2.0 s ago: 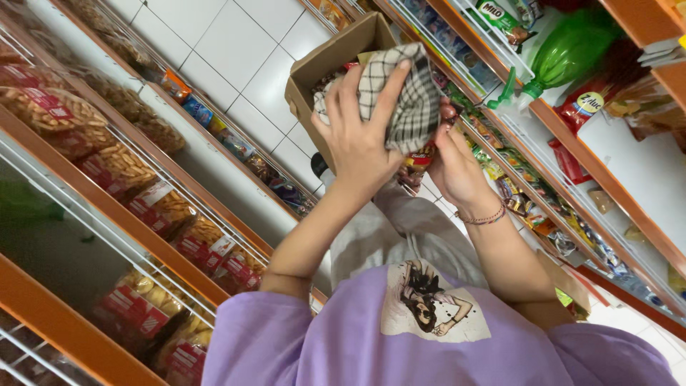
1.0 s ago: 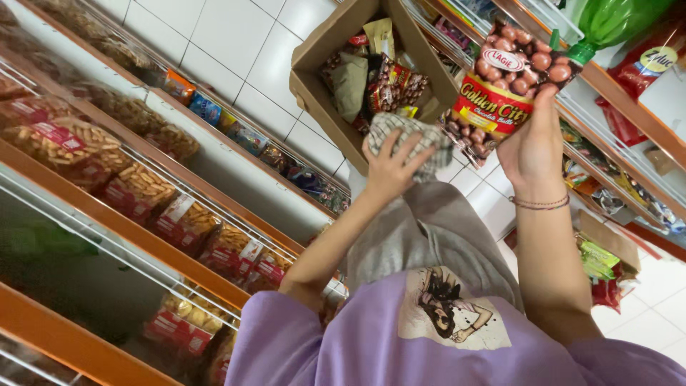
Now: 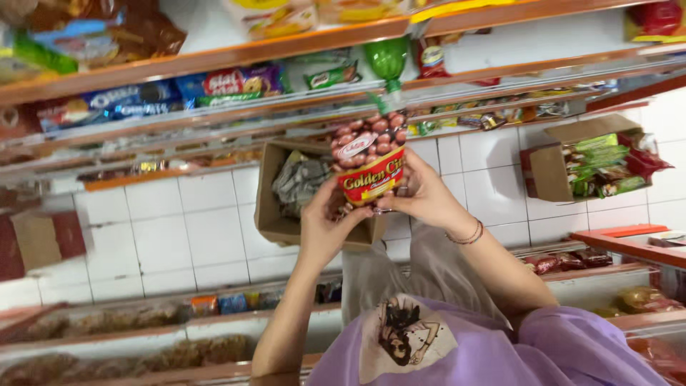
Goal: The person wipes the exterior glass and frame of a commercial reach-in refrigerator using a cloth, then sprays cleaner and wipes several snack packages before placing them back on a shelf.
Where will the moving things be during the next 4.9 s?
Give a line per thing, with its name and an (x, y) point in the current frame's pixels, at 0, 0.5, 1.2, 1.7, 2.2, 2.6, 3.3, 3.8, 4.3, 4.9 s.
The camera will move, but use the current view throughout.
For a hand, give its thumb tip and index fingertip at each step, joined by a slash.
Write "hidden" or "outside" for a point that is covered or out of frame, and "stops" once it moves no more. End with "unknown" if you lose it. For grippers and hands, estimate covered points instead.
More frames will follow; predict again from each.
Golden City chocolate balls packet: (370, 164) (577, 92) outside outside outside outside outside outside stops
left hand: (368, 208)/(349, 173) (579, 147)/(567, 103) outside outside outside outside outside outside (584, 123)/(585, 113) (359, 196)/(352, 189)
right hand: (380, 203)/(380, 151) (592, 140)/(589, 99) outside outside outside outside outside outside (638, 83)/(648, 77) (375, 178)/(366, 174)

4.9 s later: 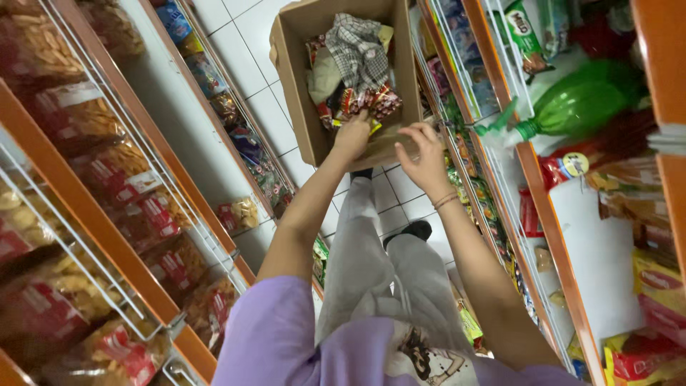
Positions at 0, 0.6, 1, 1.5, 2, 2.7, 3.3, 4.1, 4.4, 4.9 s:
Golden City chocolate balls packet: (354, 104) (365, 103) (365, 102) (446, 168) (593, 365) outside outside outside outside outside
left hand: (363, 132)/(369, 120) (369, 106)/(370, 104) (355, 109)/(353, 106) (432, 137)/(427, 128) (659, 382)/(653, 371) outside outside outside outside outside
right hand: (399, 146)/(401, 132) (393, 117)/(391, 107) (382, 131)/(392, 90) (435, 180)/(442, 161) (541, 366)/(570, 344) outside outside outside outside outside

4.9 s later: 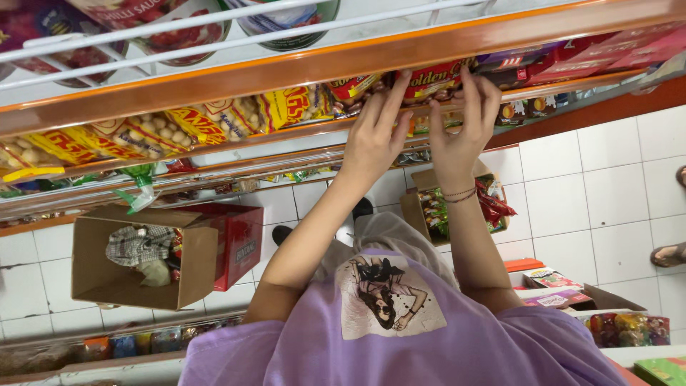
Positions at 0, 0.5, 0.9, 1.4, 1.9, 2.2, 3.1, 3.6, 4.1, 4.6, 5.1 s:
Golden City chocolate balls packet: (434, 83) (460, 57) stops
Golden City chocolate balls packet: (176, 243) (176, 243) (176, 243) (176, 243) (169, 232) (184, 228) (173, 225) (95, 249) (77, 240) (66, 224) (53, 219)
black handheld barcode scanner: hidden hidden hidden hidden hidden (168, 259) (139, 274) (22, 312) (3, 314) (14, 328) (13, 322)
left hand: (407, 113)/(405, 76) (343, 152)/(324, 125) (205, 225)/(173, 216) (153, 274)/(149, 271) (181, 254)/(179, 263) (174, 251)/(161, 268) (160, 275)/(156, 270) (54, 326)/(38, 292) (48, 325)/(28, 300) (44, 332)/(28, 326) (40, 329)/(20, 329)
right hand: (436, 103)/(463, 69) (360, 140)/(366, 127) (213, 199)/(199, 193) (131, 252)/(120, 251) (129, 247)/(126, 243) (147, 238)/(144, 236) (146, 235)/(143, 237) (31, 269)/(25, 273) outside (7, 276)/(11, 257) outside/(1, 249)

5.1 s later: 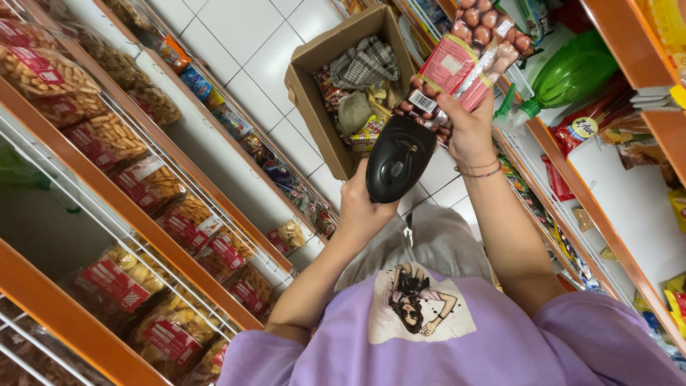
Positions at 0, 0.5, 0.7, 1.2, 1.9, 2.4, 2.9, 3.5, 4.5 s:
Golden City chocolate balls packet: (463, 66) (462, 61) (472, 67) (441, 99) (431, 96) (529, 191) outside outside outside
black handheld barcode scanner: (399, 160) (393, 156) (358, 125) (374, 102) (359, 105) stops
left hand: (398, 186)/(386, 164) (392, 179)/(380, 160) (367, 156)/(349, 131) (361, 116)/(364, 95) (423, 137)/(414, 98) (496, 214)/(505, 173) outside outside outside
right hand: (443, 92)/(446, 66) (442, 87)/(455, 57) (442, 90)/(478, 60) (422, 117)/(446, 96) (442, 127)/(436, 102) (517, 216)/(552, 176) (639, 374)/outside outside outside

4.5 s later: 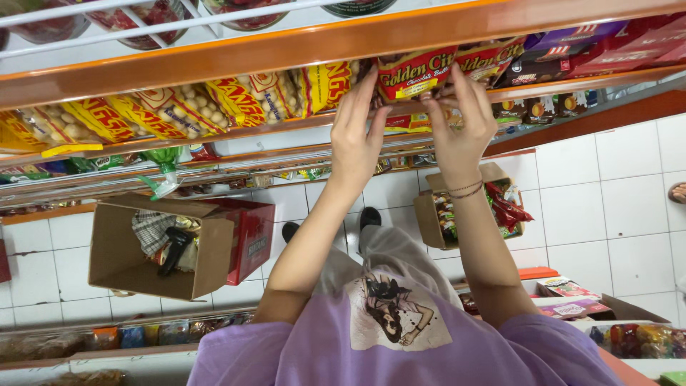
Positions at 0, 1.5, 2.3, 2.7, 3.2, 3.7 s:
Golden City chocolate balls packet: (416, 74) (406, 78) (393, 77) hidden hidden hidden
left hand: (386, 107)/(373, 70) (388, 104)/(367, 66) (322, 162)/(288, 135) (194, 241)/(176, 233) (158, 259)/(145, 260) (166, 246)/(166, 254)
right hand: (431, 98)/(454, 63) (419, 101)/(441, 69) (349, 143)/(353, 132) (201, 204)/(191, 199) (132, 237)/(121, 237) (138, 241)/(131, 241)

